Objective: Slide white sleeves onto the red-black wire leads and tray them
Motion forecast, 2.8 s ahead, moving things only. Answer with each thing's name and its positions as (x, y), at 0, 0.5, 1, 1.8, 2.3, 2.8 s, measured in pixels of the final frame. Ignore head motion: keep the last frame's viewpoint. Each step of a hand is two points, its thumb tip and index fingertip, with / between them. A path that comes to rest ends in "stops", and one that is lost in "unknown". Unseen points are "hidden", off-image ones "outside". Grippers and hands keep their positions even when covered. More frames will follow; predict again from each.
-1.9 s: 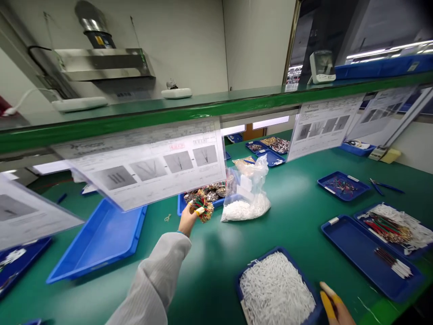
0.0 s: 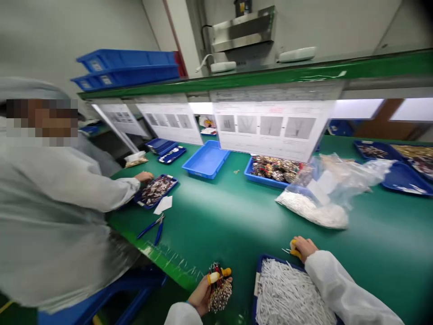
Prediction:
bundle of red, black and green wire leads: (219, 288) (214, 291) (216, 288) (244, 292) (246, 275) (261, 272)
blue tray of white sleeves: (292, 298) (292, 298) (292, 298) (292, 298) (287, 296) outside
left hand: (219, 270)/(226, 271) (211, 274)/(219, 272) (215, 274)/(220, 266) (247, 275)/(252, 271) (250, 256)/(255, 259) (272, 280)/(277, 267)
right hand: (286, 246)/(285, 242) (288, 247)/(285, 243) (277, 238)/(276, 233) (297, 267)/(293, 260) unknown

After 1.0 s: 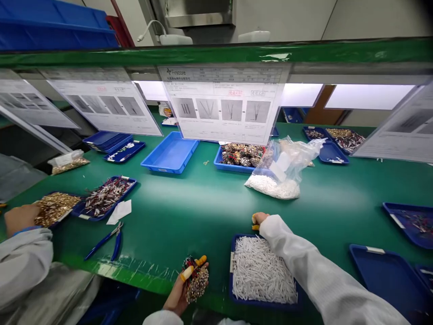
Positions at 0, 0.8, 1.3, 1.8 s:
bundle of red, black and green wire leads: (196, 279) (224, 274) (225, 259) (238, 252)
blue tray of white sleeves: (262, 270) (262, 270) (261, 266) (278, 306)
left hand: (194, 266)/(199, 258) (226, 258)/(230, 254) (227, 241)/(232, 243) (247, 256)/(252, 244)
right hand: (251, 219)/(250, 216) (268, 240)/(265, 235) unknown

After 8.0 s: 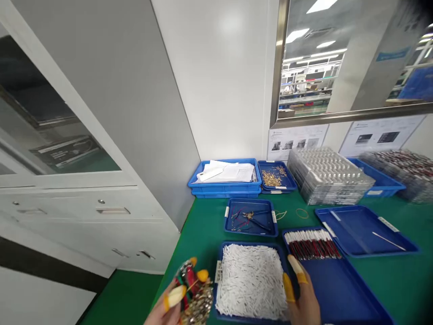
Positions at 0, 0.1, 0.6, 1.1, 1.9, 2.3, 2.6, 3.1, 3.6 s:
bundle of red, black and green wire leads: hidden (205, 274) (227, 254) (231, 282) outside (249, 320) (259, 323) (243, 297) (219, 286)
thin yellow rubber band: hidden hidden (227, 247) (235, 279) (244, 317) (248, 313) (255, 312) (243, 287) hidden
right hand: (280, 275)/(284, 259) (267, 275)/(264, 259) (248, 273)/(241, 266) (251, 309)/(246, 308) outside outside outside (272, 312)/(265, 300) (245, 308)/(241, 298)

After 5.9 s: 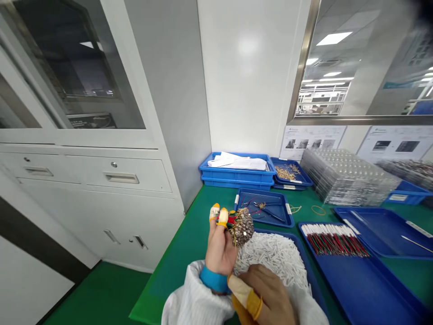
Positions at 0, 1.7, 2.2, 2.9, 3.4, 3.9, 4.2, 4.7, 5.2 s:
bundle of red, black and green wire leads: (239, 226) hidden (208, 260) (201, 263) (190, 265) (195, 262) (186, 252) stops
smaller bunch of red, black and green wire leads: hidden hidden hidden hidden (217, 248) (239, 238) (288, 240) (357, 310) (356, 308)
right hand: (236, 291)/(235, 299) (302, 187)/(298, 187) (234, 234)/(233, 220) (198, 247)/(199, 241) (206, 234)/(207, 231) (226, 222)/(227, 227) (276, 225)/(278, 221) (348, 287)/(350, 293) (346, 284)/(337, 269)

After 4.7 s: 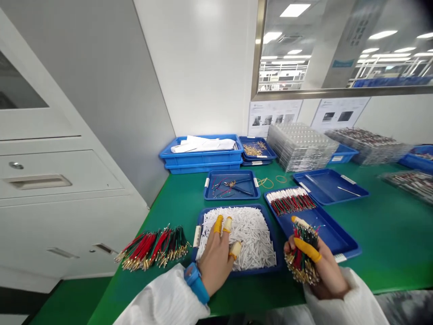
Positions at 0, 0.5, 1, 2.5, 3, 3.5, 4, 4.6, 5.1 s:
smaller bunch of red, black and green wire leads: (303, 255) (302, 254) (273, 234) (211, 240) (212, 240) (212, 240) (208, 241) (213, 241) (213, 238)
left hand: (229, 247)/(229, 221) (245, 246)/(247, 226) (204, 241)/(212, 221) (205, 260)/(213, 240) (217, 258)/(221, 256) (206, 263)/(215, 246) (187, 253)/(197, 226) (195, 258)/(201, 243) (225, 256)/(234, 243)
right hand: (297, 240)/(299, 244) (296, 238)/(290, 227) (262, 219)/(260, 212) (226, 240)/(215, 225) (231, 230)/(228, 221) (238, 222)/(234, 212) (237, 229)/(228, 227) (237, 237)/(233, 232) (249, 227)/(243, 218)

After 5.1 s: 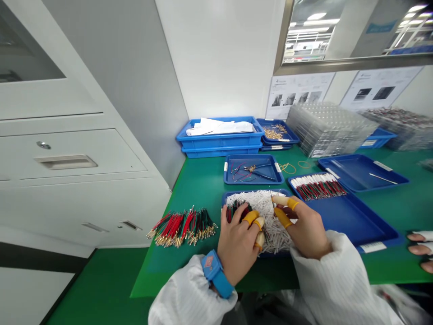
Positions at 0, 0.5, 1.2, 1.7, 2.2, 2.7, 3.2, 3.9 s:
single wire lead with metal tip: (273, 202) (270, 207) (288, 204) (285, 210) (280, 232) (262, 248) (286, 245) (299, 258)
single wire lead with metal tip: hidden hidden hidden hidden (287, 204) (272, 209) stops
left hand: (256, 236)/(264, 225) (240, 238)/(248, 222) (238, 231)/(238, 211) (283, 230)/(289, 230) (269, 266)/(282, 265) (261, 269)/(267, 268) (299, 269)/(294, 268) (284, 282)/(289, 289)
right hand: (280, 210)/(273, 201) (278, 210)/(268, 200) (291, 210)/(287, 193) (296, 215)/(296, 190) (291, 203)/(288, 188) (287, 211)/(280, 207) (296, 249)/(301, 257) (312, 230)/(309, 239)

